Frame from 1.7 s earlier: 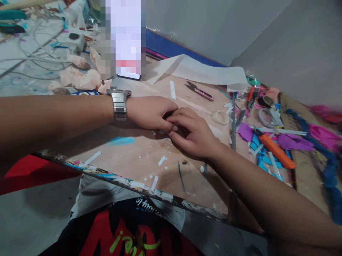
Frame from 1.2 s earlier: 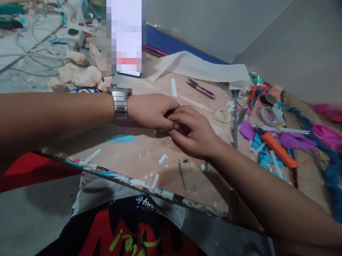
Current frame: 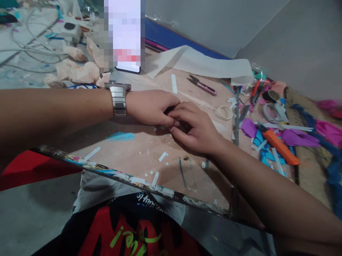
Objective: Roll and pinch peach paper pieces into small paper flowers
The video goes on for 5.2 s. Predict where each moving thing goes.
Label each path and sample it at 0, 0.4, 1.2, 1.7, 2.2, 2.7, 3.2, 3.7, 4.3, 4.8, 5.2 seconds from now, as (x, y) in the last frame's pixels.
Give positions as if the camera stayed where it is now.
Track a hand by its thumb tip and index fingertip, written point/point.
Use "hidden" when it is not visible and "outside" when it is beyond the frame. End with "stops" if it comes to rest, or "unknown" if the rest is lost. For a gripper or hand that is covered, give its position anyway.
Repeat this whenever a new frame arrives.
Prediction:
left hand: (170, 123)/(171, 122) (171, 122)/(171, 122) (174, 124)/(173, 122) (172, 123)/(172, 121) (172, 122)/(173, 119) (172, 123)/(173, 121) (172, 122)/(172, 121) (172, 123)/(173, 121) (177, 123)/(172, 122) (169, 124)/(172, 122) (180, 118)/(173, 122)
right hand: (173, 128)/(166, 120) (173, 128)/(166, 120) (173, 128)/(166, 120) (172, 128)/(166, 120) (173, 128)/(167, 120) (172, 128)/(166, 120) (173, 128)/(166, 121) (172, 128)/(166, 121) (169, 139)/(173, 114) (166, 132)/(175, 127) (171, 125)/(174, 116)

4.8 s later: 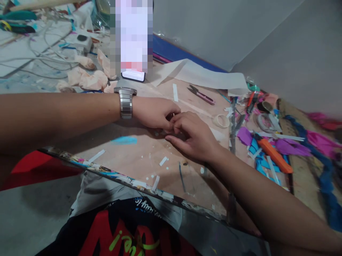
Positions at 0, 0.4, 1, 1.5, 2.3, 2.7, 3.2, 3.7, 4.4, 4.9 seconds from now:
peach crepe paper strip: hidden hidden (179, 110) (175, 111) (174, 109) (163, 132) (170, 128) (172, 122) (172, 117) (177, 114)
left hand: (170, 130)/(173, 128) (181, 125)/(174, 128) (188, 116)/(186, 111) (182, 129)/(185, 115) (186, 130)/(181, 120) (180, 131)/(179, 125) (179, 121)/(181, 116) (180, 114)/(183, 109) (180, 112)/(186, 109) (194, 117)/(186, 113)
right hand: (168, 138)/(176, 133) (172, 131)/(175, 122) (180, 121)/(179, 105) (176, 125)/(169, 118) (183, 125)/(170, 117) (180, 126)/(168, 117) (180, 125)/(176, 107) (182, 127)/(179, 114) (171, 129)/(173, 113) (184, 118)/(186, 109)

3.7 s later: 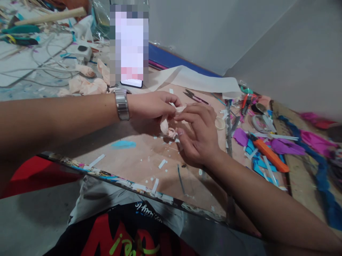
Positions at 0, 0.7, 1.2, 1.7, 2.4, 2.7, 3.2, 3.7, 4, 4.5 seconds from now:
peach crepe paper strip: (168, 127) (169, 121) (173, 119) (179, 114) (188, 102) (188, 102) (186, 101) (186, 99) (185, 102) (188, 108)
left hand: (176, 118)/(179, 114) (175, 117)/(182, 114) (189, 121)/(181, 117) (187, 119)/(184, 117) (190, 113)/(183, 113) (188, 114)/(182, 115) (190, 113)/(180, 115) (188, 119)/(186, 106) (192, 114)/(191, 104) (181, 126)/(170, 127)
right hand: (178, 130)/(175, 119) (168, 133)/(170, 118) (180, 122)/(182, 114) (180, 121)/(183, 112) (186, 116)/(190, 110) (184, 120)/(188, 113) (190, 117)/(195, 107) (196, 117)/(197, 106) (194, 117)/(193, 110) (186, 121)/(193, 98)

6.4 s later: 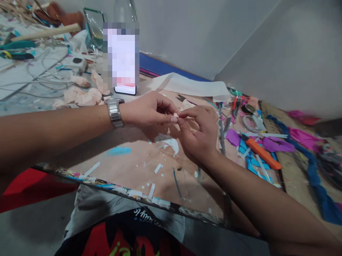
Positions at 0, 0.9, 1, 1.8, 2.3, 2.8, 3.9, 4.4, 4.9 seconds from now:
peach crepe paper strip: (182, 112) (183, 114) (183, 114) (183, 113) (184, 111) (187, 114) (187, 115) stops
left hand: (179, 121)/(178, 121) (178, 124)/(172, 125) (177, 125)/(170, 125) (180, 122)/(174, 122) (181, 121)/(175, 120) (181, 121)/(177, 118) (182, 122)/(179, 119) (181, 122)/(176, 119) (181, 120)/(183, 119)
right hand: (178, 119)/(178, 117) (175, 122)/(177, 119) (176, 121)/(177, 119) (178, 123)/(176, 118) (178, 120)/(178, 117) (178, 120)/(181, 119) (181, 120)/(184, 121) stops

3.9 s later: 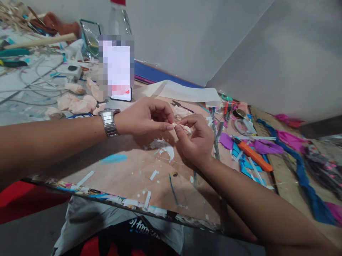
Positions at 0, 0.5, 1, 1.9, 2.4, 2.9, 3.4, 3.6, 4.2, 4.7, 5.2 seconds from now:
peach crepe paper strip: (181, 122) (181, 122) (181, 124) (181, 120) (180, 119) (180, 120) (179, 119) (174, 118) (177, 120) stops
left hand: (176, 129)/(172, 125) (175, 128)/(170, 126) (175, 127)/(177, 125) (177, 130)/(170, 126) (178, 130)/(172, 126) (176, 128)/(173, 125) (176, 129)/(168, 132) (174, 133)/(168, 134) (176, 130)/(176, 131) (175, 129)/(170, 134) (175, 133)/(170, 135)
right hand: (175, 126)/(178, 127) (176, 126)/(177, 127) (175, 125)/(179, 125) (177, 126)/(179, 126) (173, 130)/(175, 127) (175, 127)/(175, 126) (169, 131)/(173, 126) (169, 132)/(172, 128) (172, 128)/(177, 127) (169, 131)/(173, 128) (168, 132)/(172, 129)

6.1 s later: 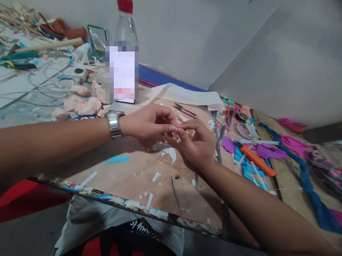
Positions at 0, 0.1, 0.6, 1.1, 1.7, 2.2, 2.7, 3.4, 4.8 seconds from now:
left hand: (180, 131)/(174, 130) (181, 132)/(174, 129) (179, 131)/(174, 126) (177, 134)/(175, 128) (174, 130)/(171, 125) (174, 130)/(181, 119) (178, 137)/(190, 122) (179, 129)/(176, 132) (179, 132)/(173, 133)

